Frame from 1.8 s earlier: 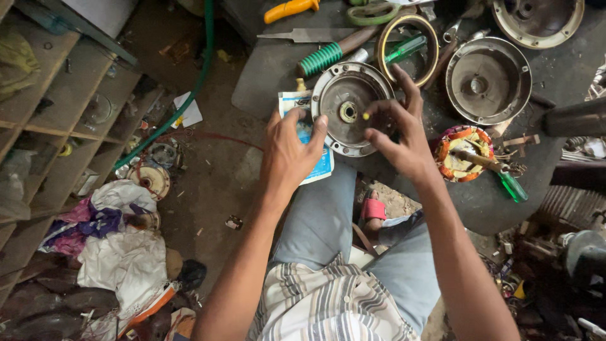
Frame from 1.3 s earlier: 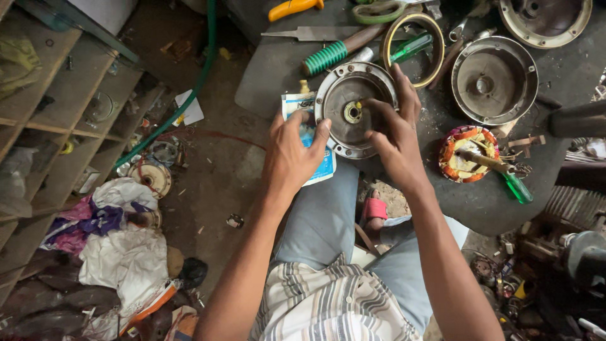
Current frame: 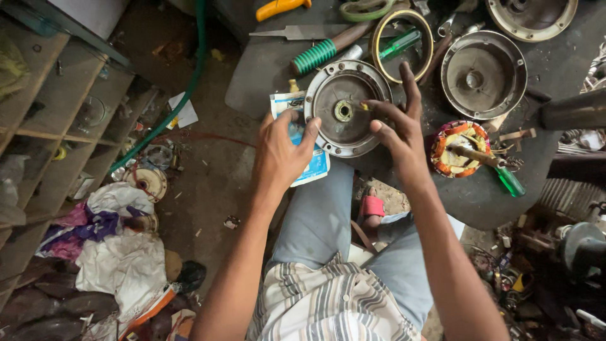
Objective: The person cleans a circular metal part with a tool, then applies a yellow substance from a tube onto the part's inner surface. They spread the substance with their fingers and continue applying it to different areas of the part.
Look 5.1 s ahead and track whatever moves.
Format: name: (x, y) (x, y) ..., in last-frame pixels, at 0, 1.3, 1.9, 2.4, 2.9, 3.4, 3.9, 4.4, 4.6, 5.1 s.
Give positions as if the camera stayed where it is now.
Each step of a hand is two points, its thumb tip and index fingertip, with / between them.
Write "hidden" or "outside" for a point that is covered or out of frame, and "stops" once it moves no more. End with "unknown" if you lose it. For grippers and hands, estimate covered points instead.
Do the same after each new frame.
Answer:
right hand: (370, 127)/(365, 106) (359, 134)/(365, 105) (357, 134)/(353, 108) (356, 141)/(359, 107) (341, 140)/(351, 116) (340, 146)/(350, 117) (406, 90)/(404, 60) (380, 80)/(387, 51) (375, 78)/(379, 55) (375, 125)/(357, 99)

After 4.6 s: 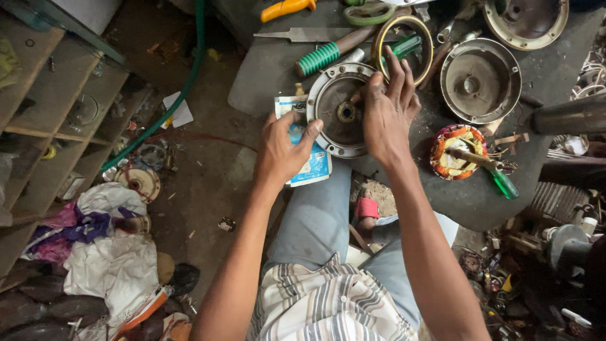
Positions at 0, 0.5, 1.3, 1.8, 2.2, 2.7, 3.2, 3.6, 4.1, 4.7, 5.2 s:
blue and white grease pouch: (302, 140) (301, 140) (300, 139) (301, 139) (300, 138) (286, 174) (341, 224) (355, 242) stops
left hand: (322, 123)/(306, 119) (320, 123)/(301, 117) (318, 122)/(301, 114) (319, 122)/(302, 116) (318, 121)/(304, 117) (294, 174)/(283, 169) (333, 211)/(324, 189) (350, 227)/(344, 211) (371, 232)/(357, 215) (355, 228)/(350, 221) (355, 229)/(342, 227)
right hand: (375, 80)/(379, 59) (375, 124)/(357, 100) (359, 133)/(358, 106) (360, 137)/(357, 116) (356, 144)/(357, 124) (365, 180)/(388, 144) (350, 219)/(382, 173) (365, 221)/(390, 179) (372, 227)/(398, 184) (372, 241)/(378, 210) (367, 246)/(375, 215)

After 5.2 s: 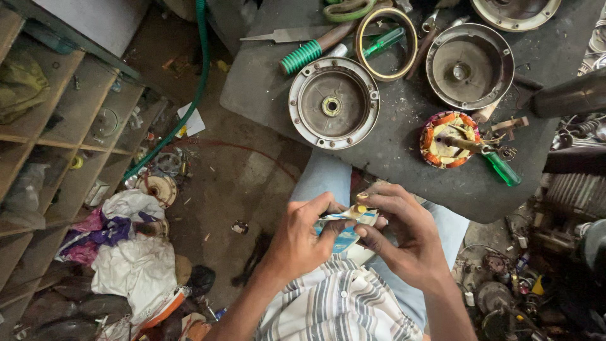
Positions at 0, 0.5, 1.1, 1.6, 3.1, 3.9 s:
blue and white grease pouch: (347, 229) (307, 203) (273, 156) (279, 123) (283, 124) (285, 126)
left hand: (345, 218)/(333, 217) (316, 186)/(303, 174) (258, 151)/(269, 140) (306, 127)/(284, 109) (311, 132)/(288, 116) (313, 132)/(290, 117)
right hand: (357, 234)/(364, 204) (373, 207)/(380, 175) (395, 93)/(394, 69) (374, 97)/(363, 77) (354, 121)/(351, 105) (353, 115)/(345, 100)

